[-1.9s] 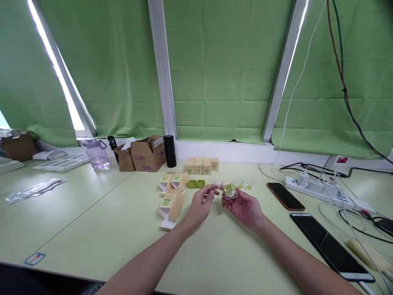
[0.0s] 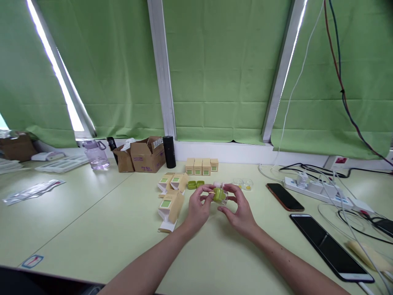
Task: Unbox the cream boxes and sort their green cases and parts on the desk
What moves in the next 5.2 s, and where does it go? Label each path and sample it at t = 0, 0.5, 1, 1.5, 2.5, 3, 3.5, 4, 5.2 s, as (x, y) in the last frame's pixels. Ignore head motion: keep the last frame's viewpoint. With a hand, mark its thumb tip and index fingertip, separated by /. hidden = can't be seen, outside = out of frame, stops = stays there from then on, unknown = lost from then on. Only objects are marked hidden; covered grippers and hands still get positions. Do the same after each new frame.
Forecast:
green case: (219, 195) (220, 197) (219, 198) (216, 195) (206, 189) (206, 189) (206, 189) (209, 193) (222, 194)
clear plastic lid: (223, 197) (224, 199) (224, 200) (224, 198) (248, 191) (249, 191) (249, 187) (249, 191) (249, 191)
left hand: (214, 192)/(213, 194) (215, 195)/(214, 197) (215, 195)/(214, 199) (212, 191)/(211, 193) (203, 182)/(202, 188) (203, 183)/(202, 188) (203, 183)/(202, 188) (210, 189)/(206, 194) (208, 186)/(207, 193)
right hand: (220, 206)/(224, 187) (221, 207)/(223, 187) (221, 205)/(222, 188) (224, 204)/(225, 186) (257, 193)/(254, 192) (257, 195)/(252, 191) (255, 191)/(251, 182) (227, 200)/(219, 190) (227, 192)/(221, 191)

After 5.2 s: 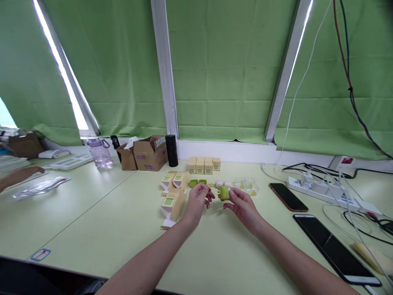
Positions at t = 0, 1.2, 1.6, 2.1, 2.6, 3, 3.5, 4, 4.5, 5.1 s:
green case: (224, 193) (222, 193) (220, 194) (219, 195) (218, 195) (220, 194) (220, 193) (213, 185) stops
white cream pod: hidden (223, 194) (224, 197) (224, 197) (223, 195) (225, 194) (226, 193) (236, 185) (235, 185) (237, 182)
left hand: (210, 185)/(209, 192) (221, 194)/(220, 188) (222, 195)/(223, 190) (222, 195)/(225, 192) (221, 192)/(225, 189) (222, 204)/(223, 188) (226, 198)/(223, 188) (216, 189)/(212, 180) (214, 187)/(210, 179) (213, 187)/(210, 179)
right hand: (230, 191)/(223, 190) (228, 200)/(226, 184) (227, 201)/(220, 189) (226, 201)/(220, 190) (226, 199)/(220, 190) (226, 199)/(224, 189) (226, 195)/(224, 190) (239, 183)/(234, 185) (237, 187)/(235, 180) (237, 185)/(237, 177)

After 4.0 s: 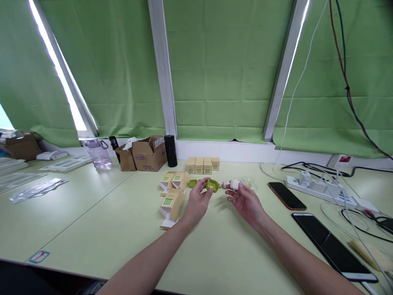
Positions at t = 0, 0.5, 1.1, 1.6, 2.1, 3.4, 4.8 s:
white cream pod: (235, 184) (234, 185) (236, 182) hidden hidden hidden (227, 189)
left hand: (215, 188)/(211, 180) (213, 187)/(209, 179) (212, 186)/(209, 179) (211, 187)/(209, 180) (211, 186)/(208, 179) (210, 186)/(208, 179) (220, 196)/(211, 185)
right hand: (238, 182)/(233, 184) (236, 186)/(233, 180) (235, 185)/(236, 176) (236, 195)/(226, 188) (234, 194)/(225, 187) (233, 193)/(225, 185) (219, 197)/(220, 184)

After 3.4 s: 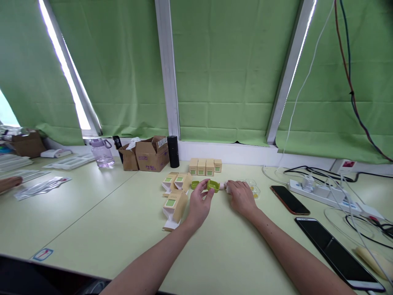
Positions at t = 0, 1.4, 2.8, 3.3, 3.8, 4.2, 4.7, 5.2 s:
green case: (213, 186) (220, 190) (225, 194) (226, 195) stops
small yellow clip: hidden hidden (226, 192) (220, 194) (219, 195) stops
left hand: (214, 188)/(211, 180) (224, 198)/(215, 187) (221, 193)/(218, 192) (222, 196)/(220, 192) (221, 198)/(222, 193) (220, 198)/(221, 193) (219, 197)/(220, 198) (219, 198)/(220, 200)
right hand: (236, 195)/(227, 187) (222, 199)/(223, 186) (226, 200)/(228, 188) (225, 201)/(226, 189) stops

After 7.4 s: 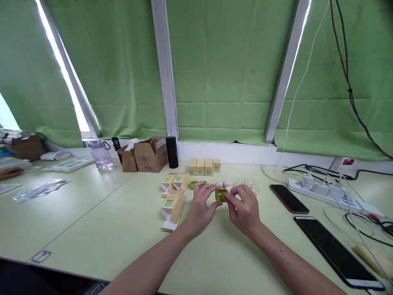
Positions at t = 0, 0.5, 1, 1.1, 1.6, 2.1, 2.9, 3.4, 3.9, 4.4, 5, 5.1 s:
green case: (221, 195) (221, 198) (222, 198) (221, 198) (221, 197) (221, 196) (220, 194) (203, 180) stops
small yellow clip: (222, 196) hidden hidden hidden (222, 198) (221, 197) (220, 196) (221, 192) (212, 189) (210, 188) hidden hidden
left hand: (220, 201)/(221, 189) (219, 202)/(223, 191) (219, 201)/(223, 191) (219, 200)/(223, 190) (218, 199)/(221, 189) (217, 199)/(221, 188) (216, 197)/(219, 187) (204, 185)/(199, 175) stops
right hand: (229, 197)/(222, 195) (228, 197)/(222, 197) (228, 196)/(224, 199) (228, 196)/(224, 199) (227, 196)/(224, 200) (226, 196)/(223, 200) (226, 197)/(223, 200) (225, 196)/(221, 199) (217, 191)/(215, 193) (216, 188)/(214, 191) (214, 183)/(213, 185) (214, 183)/(213, 184)

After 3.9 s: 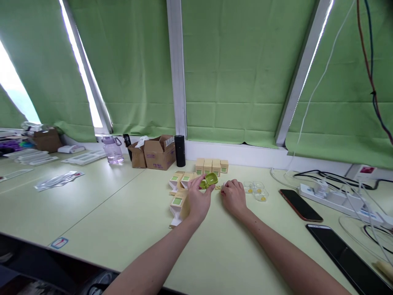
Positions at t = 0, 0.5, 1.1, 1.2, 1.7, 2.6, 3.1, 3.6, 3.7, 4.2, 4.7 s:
green case: (211, 179) (210, 179) (210, 178) (210, 178) (209, 177) (208, 176) (208, 179) (207, 179) (208, 179) (212, 185) (212, 193)
left hand: (213, 185)/(207, 174) (212, 184)/(206, 174) (212, 183)/(206, 174) (212, 183)/(206, 174) (212, 182)/(205, 174) (209, 177)/(205, 174) (205, 176)/(208, 182) (206, 178)/(207, 183) (207, 179)/(207, 183) (212, 189)/(213, 191) (204, 198)/(210, 202)
right hand: (225, 191)/(222, 194) (223, 189)/(221, 192) (222, 183)/(220, 185) (222, 184)/(220, 185) (221, 184)/(220, 185) (219, 186)/(218, 186) (222, 190)/(220, 191) (220, 220)/(217, 221) (220, 220)/(217, 221) (220, 220)/(216, 221) (221, 213)/(218, 214)

